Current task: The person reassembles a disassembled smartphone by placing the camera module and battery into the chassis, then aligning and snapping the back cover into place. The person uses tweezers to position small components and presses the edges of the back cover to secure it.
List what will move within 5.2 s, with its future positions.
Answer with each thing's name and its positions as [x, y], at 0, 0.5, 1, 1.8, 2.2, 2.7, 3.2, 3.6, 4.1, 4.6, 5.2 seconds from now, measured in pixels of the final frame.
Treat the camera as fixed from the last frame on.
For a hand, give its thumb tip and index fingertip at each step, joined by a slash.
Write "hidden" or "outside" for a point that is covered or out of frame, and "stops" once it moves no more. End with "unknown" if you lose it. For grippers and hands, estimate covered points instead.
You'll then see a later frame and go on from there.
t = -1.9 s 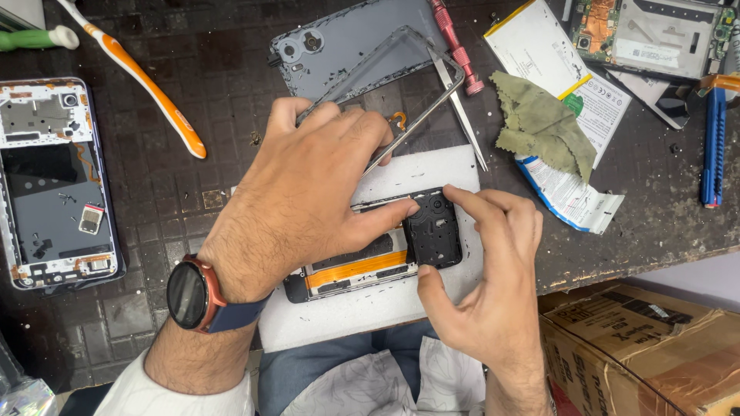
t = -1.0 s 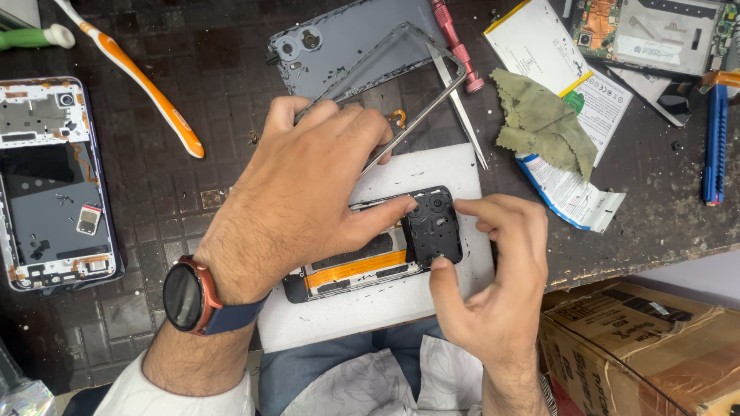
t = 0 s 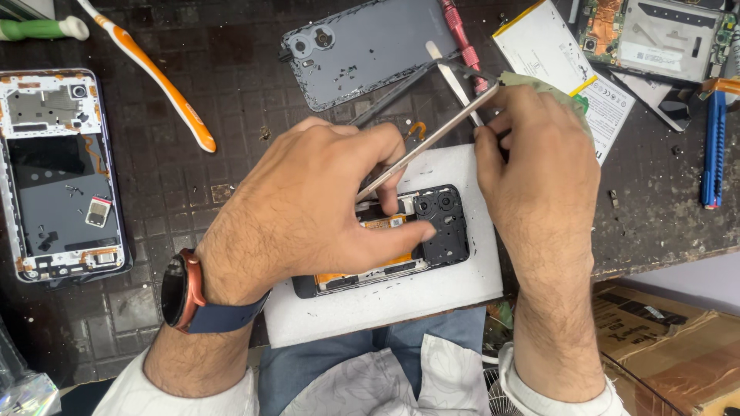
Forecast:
metal phone side frame: [399, 127] [402, 139] [408, 143] [410, 145] [409, 145] [416, 148] [420, 152] [432, 154] [434, 153] [436, 154] [441, 156]
metal tweezers: [456, 88] [567, 124] [520, 179] [520, 186] [529, 191] [545, 175] [526, 126] [518, 131] [518, 135] stops
left hand: [416, 234]/[378, 192] [408, 239]/[390, 188] [416, 246]/[391, 198] [415, 247]/[394, 207] [414, 245]/[390, 208] [415, 245]/[397, 209] [416, 248]/[407, 206] [410, 252]/[401, 212] [413, 254]/[399, 216] [414, 254]/[396, 222] [411, 252]/[395, 226]
right hand: [487, 131]/[497, 109] [557, 138]/[560, 115] [465, 201]/[473, 182] [464, 205]/[471, 188] [469, 203]/[476, 194] [491, 187]/[501, 176] [482, 150]/[480, 137] [480, 166]/[476, 160] [474, 172]/[469, 164] [470, 177]/[468, 170] [475, 172]/[475, 168]

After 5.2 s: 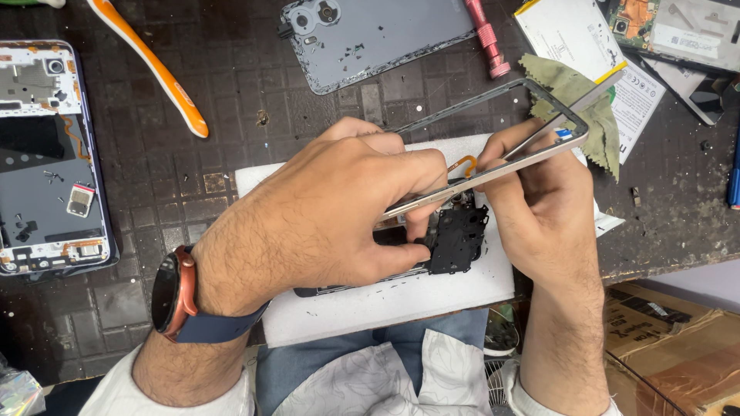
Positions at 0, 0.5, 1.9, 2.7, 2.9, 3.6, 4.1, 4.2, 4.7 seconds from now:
metal phone side frame: [457, 148] [465, 157] [330, 84] [348, 92] [354, 94] [361, 96] stops
black plastic motherboard cover: [458, 238] [458, 244] [388, 236] [393, 237] [397, 237] [398, 235] stops
metal tweezers: [546, 129] [543, 133] [443, 205] [459, 216] [459, 237] [457, 246] stops
left hand: [419, 250]/[404, 223] [418, 263]/[402, 236] [356, 286]/[236, 201] [370, 287]/[274, 210] [373, 289]/[284, 213] [383, 289]/[284, 213] [381, 292]/[287, 209] stops
right hand: [489, 166]/[489, 161] [487, 163]/[488, 163] [444, 216]/[428, 190] [459, 214]/[451, 195] [455, 228]/[444, 206] stops

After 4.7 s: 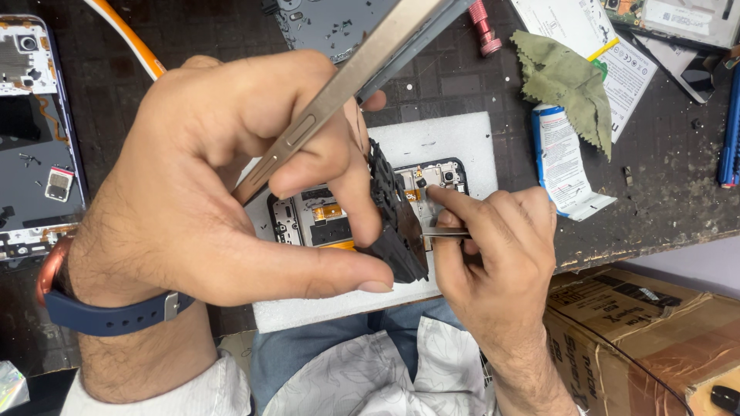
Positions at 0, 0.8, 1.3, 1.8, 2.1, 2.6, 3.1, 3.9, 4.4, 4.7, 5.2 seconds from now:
metal phone side frame: [356, 72] [355, 77] [359, 78] [435, 101] [480, 129] [468, 157] [459, 126] [463, 107] [444, 87] [413, 100] [424, 121]
black plastic motherboard cover: [397, 216] [394, 218] [395, 218] [450, 276] [422, 273] [412, 283] [426, 269] [435, 265] [449, 251] [444, 217] [429, 221]
metal tweezers: [453, 232] [450, 229] [450, 231] [567, 251] [524, 227] [478, 242] [498, 222] [478, 224] [501, 217] [500, 184] [459, 173]
left hand: [376, 276]/[272, 193] [380, 282]/[274, 196] [380, 284]/[275, 198] [368, 319]/[280, 220] [391, 313]/[328, 230] [396, 310]/[351, 239] [407, 270]/[347, 215] [420, 263]/[365, 217] [410, 237]/[351, 190] [400, 212]/[359, 176] [398, 217]/[378, 188]
right hand: [446, 215]/[435, 190] [446, 219]/[432, 185] [442, 213]/[432, 189] [486, 229]/[512, 188] [452, 353]/[470, 200] [420, 329]/[440, 211] [414, 297]/[470, 197] [392, 285]/[461, 202] [429, 276]/[491, 187] [456, 260]/[485, 166] [427, 272]/[455, 166]

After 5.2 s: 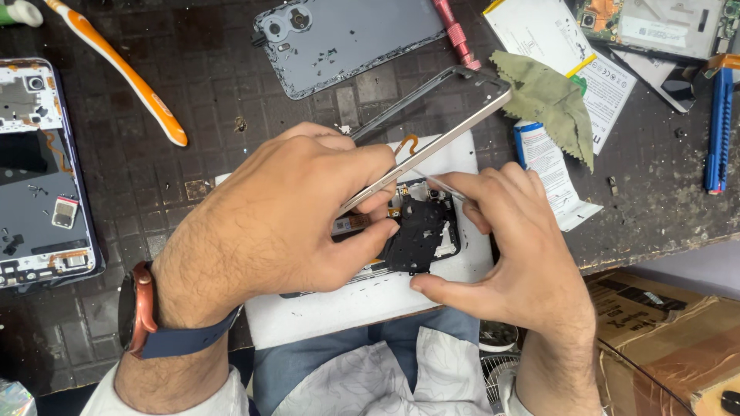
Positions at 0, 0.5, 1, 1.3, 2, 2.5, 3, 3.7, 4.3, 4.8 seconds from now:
black plastic motherboard cover: [417, 235] [420, 231] [427, 229] [426, 226] [427, 228] [428, 227] [428, 224] stops
metal tweezers: [445, 187] [435, 198] [433, 194] [436, 192] [434, 200] [436, 200] [437, 206] [442, 200] [458, 190] [459, 188]
left hand: [386, 232]/[365, 206] [381, 231]/[354, 208] [382, 233]/[360, 206] [382, 231]/[357, 205] [382, 234]/[364, 208] [384, 232]/[367, 212] [386, 245]/[371, 217] [385, 250]/[383, 213] [397, 243]/[386, 211] [399, 240]/[375, 211]
right hand: [420, 284]/[440, 180] [429, 276]/[424, 187] [438, 272]/[420, 177] [442, 273]/[424, 174] [450, 275]/[424, 188] [432, 258]/[426, 188] [426, 266]/[418, 196] [434, 252]/[433, 192] [447, 240]/[438, 182] [445, 245]/[437, 184]

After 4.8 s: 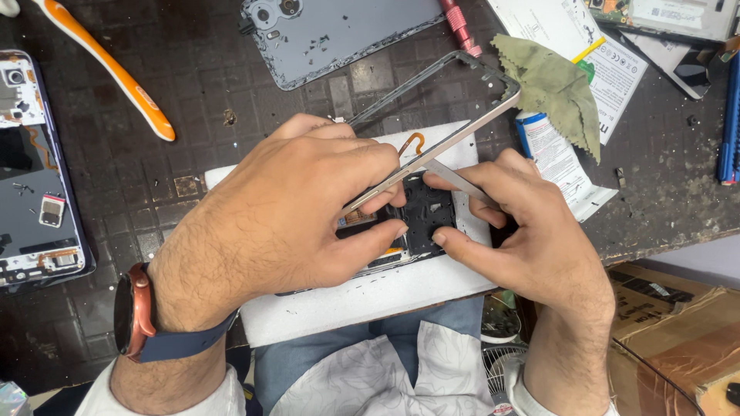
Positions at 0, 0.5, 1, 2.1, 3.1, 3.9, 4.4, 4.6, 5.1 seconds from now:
metal phone side frame: [410, 131] [401, 117] [401, 112] [422, 119] [403, 124] [371, 99] [378, 105] [361, 100] [261, 98]
metal tweezers: [458, 181] [455, 181] [451, 178] [456, 188] [572, 182] [529, 157] [490, 129] stops
left hand: [396, 236]/[370, 207] [415, 249]/[370, 203] [421, 254]/[382, 199] [417, 251]/[357, 218] [355, 175]/[320, 162] [303, 244]/[328, 200] [334, 233]/[372, 203] [341, 237]/[365, 214] [298, 194]/[294, 194]
right hand: [443, 240]/[435, 178] [445, 240]/[433, 181] [443, 237]/[441, 183] [445, 237]/[443, 175] [556, 192]/[547, 184] [522, 166]/[531, 126] [485, 176]/[511, 154] stops

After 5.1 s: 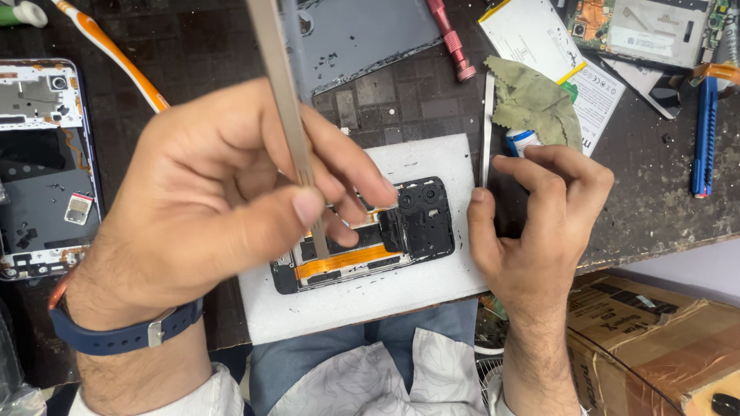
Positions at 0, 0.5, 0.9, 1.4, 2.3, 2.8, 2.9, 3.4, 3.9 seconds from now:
metal phone side frame: [291, 104] [354, 110] [299, 76] [245, 66] [227, 51] [240, 48] [243, 49] [250, 60] [254, 61]
white battery with yellow edges: [531, 39] [531, 39] [531, 39] [531, 39] [545, 20] outside outside outside [497, 260]
olive green cloth: [533, 103] [533, 103] [533, 103] [533, 103] [514, 103] [589, 70] [567, 76] [567, 88] [567, 88]
left hand: [320, 190]/[316, 191] [380, 229]/[396, 200] [354, 213]/[366, 181] [321, 166]/[324, 144] [315, 155]/[317, 121] [327, 155]/[325, 131] [327, 155]/[325, 132] [319, 151]/[322, 127] [324, 150]/[326, 116]
right hand: [483, 189]/[508, 168] [438, 252]/[499, 211] [527, 217]/[564, 186] [581, 115]/[629, 101] [516, 68]/[542, 64] outside outside [728, 174]/outside [507, 243]/[536, 226]

